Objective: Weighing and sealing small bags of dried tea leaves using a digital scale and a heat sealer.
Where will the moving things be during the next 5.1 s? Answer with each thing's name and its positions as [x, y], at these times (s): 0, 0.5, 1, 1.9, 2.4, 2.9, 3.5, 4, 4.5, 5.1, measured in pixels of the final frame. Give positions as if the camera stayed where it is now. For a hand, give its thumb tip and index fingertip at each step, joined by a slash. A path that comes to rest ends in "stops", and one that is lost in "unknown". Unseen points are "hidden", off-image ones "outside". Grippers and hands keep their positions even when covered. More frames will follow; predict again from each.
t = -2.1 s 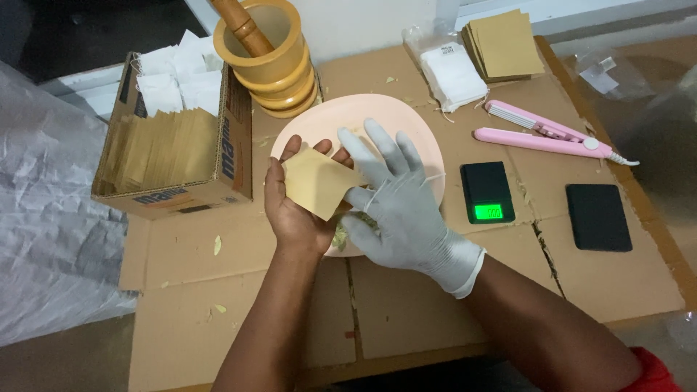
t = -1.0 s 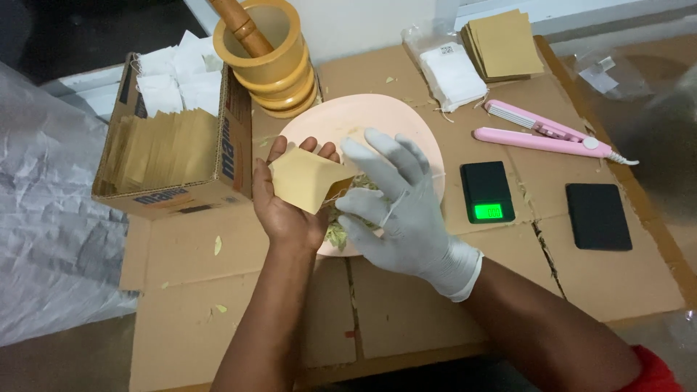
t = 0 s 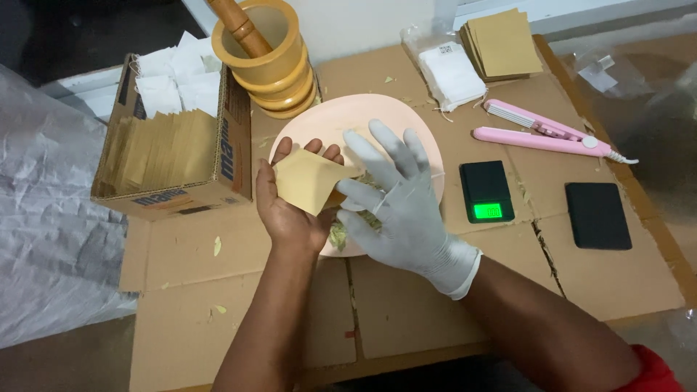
brown paper pouch: [311, 181] [309, 180] [313, 181] [314, 182] [333, 149] [356, 164] [364, 181] [360, 179] [364, 181] [366, 183]
left hand: [262, 160]/[289, 144] [259, 159]/[285, 141] [265, 160]/[291, 143] [269, 161]/[295, 139] [308, 161]/[280, 134] [322, 165]/[307, 137] [349, 180]/[350, 180] [337, 171]/[342, 174] [344, 171]/[348, 174] [346, 175]/[349, 176]
right hand: [344, 204]/[344, 192] [343, 205]/[337, 192] [334, 210]/[342, 196] [350, 189]/[336, 181] [383, 162]/[384, 108] [387, 154]/[385, 112] [386, 153]/[399, 114] [386, 157]/[398, 118] [433, 119]/[441, 90] [523, 150]/[538, 113]

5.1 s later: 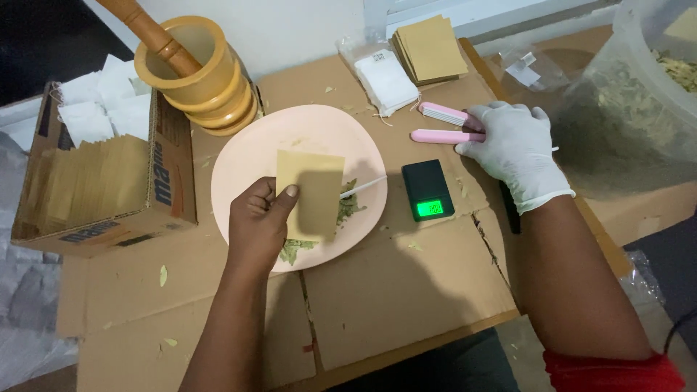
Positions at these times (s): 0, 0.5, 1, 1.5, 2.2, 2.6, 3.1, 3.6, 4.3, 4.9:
brown paper pouch: [309, 195] [296, 189] [297, 192] [304, 193] stops
pink heat sealer: [477, 128] [405, 120] [328, 165] stops
left hand: [287, 189]/[292, 190] [279, 183]/[286, 185] [275, 186]/[251, 210] [280, 184]/[288, 189] [282, 187]/[294, 185] [284, 186]/[293, 189] [285, 186]/[295, 184] stops
right hand: [459, 147]/[468, 111] [401, 143]/[397, 93] [336, 180]/[329, 145] [337, 176]/[329, 155] [340, 175]/[357, 179] [343, 177]/[357, 179] [341, 176]/[357, 178] [343, 175]/[357, 178] [344, 174]/[360, 178] [339, 172]/[353, 179]

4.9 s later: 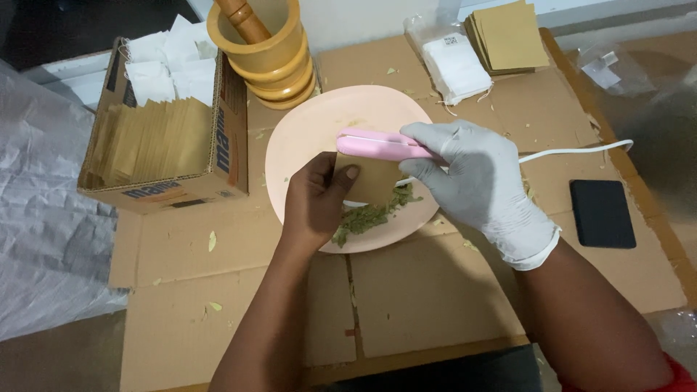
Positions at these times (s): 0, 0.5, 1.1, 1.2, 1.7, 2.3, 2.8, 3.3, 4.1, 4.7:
left hand: [351, 170]/[359, 164] [352, 170]/[348, 185] [352, 170]/[360, 165] [350, 168]/[354, 179] [351, 170]/[346, 187] [352, 169]/[360, 168] [351, 168]/[357, 176] [348, 166]/[354, 161] stops
right hand: [410, 157]/[427, 167] [409, 157]/[422, 165] [405, 160]/[423, 162] [408, 155]/[420, 163] [410, 158]/[424, 166] [406, 160]/[418, 161] [410, 158]/[417, 161] [411, 160]/[405, 155] stops

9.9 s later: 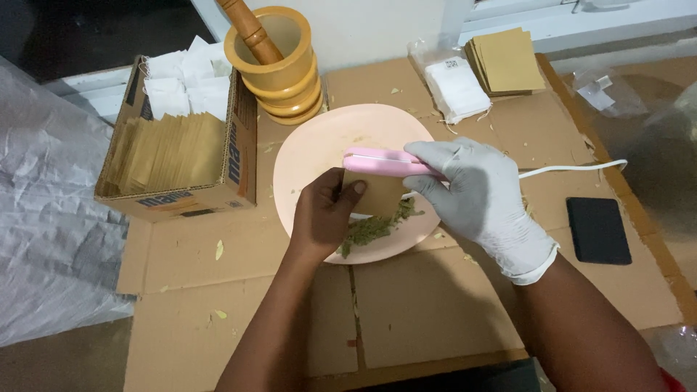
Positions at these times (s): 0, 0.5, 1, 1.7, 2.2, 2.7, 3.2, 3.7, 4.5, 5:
brown paper pouch: [374, 189] [377, 183] [376, 185] [368, 186] [365, 181] [367, 176] [365, 178] [358, 188] [355, 189] [284, 139]
pink heat sealer: [418, 166] [443, 134] [472, 120] [551, 139] stops
left hand: [355, 183]/[359, 179] [351, 184]/[356, 181] [353, 182]/[358, 179] [351, 186]/[352, 191] [350, 177]/[355, 175] [344, 178]/[352, 177] [342, 173]/[350, 172] [333, 170]/[336, 162] [331, 176]/[329, 155] [248, 140]/[239, 97]
right hand: [412, 179]/[404, 163] [430, 153]/[436, 112] [453, 136]/[473, 95] [552, 141]/[556, 136] [484, 109]/[494, 88] [394, 177]/[392, 169] [389, 171]/[389, 170] [379, 188]/[383, 186] [379, 188]/[374, 170] [383, 183]/[382, 141]

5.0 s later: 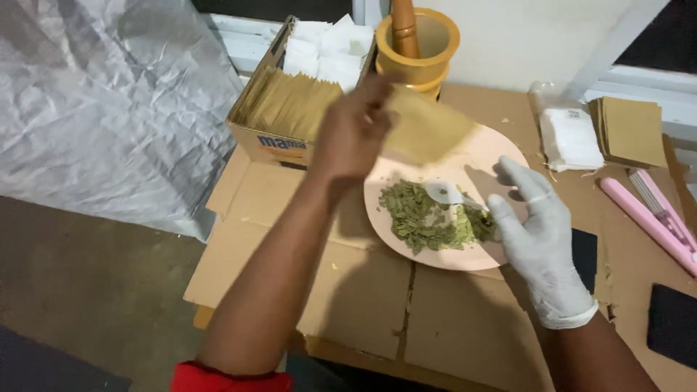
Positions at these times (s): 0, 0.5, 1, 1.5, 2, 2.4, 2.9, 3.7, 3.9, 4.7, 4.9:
brown paper pouch: [425, 126] [316, 77] [320, 97] [326, 114] hidden hidden hidden hidden hidden hidden hidden
left hand: [393, 116]/[403, 77] [290, 91]/[287, 65] [302, 111]/[303, 94] [298, 130]/[311, 133] [323, 113]/[334, 97] [328, 102]/[349, 97] [338, 99]/[340, 93] [283, 55]/[291, 58] [287, 57]/[295, 61] [293, 57]/[295, 49] [286, 41]/[291, 35]
right hand: [492, 198]/[502, 160] [487, 198]/[494, 161] [487, 198]/[495, 160] [489, 198]/[496, 162] [492, 197]/[498, 161] [496, 196]/[505, 160] [498, 193]/[508, 158] [473, 217]/[475, 177] [475, 214]/[478, 175] [481, 209]/[484, 172] [484, 203]/[487, 166]

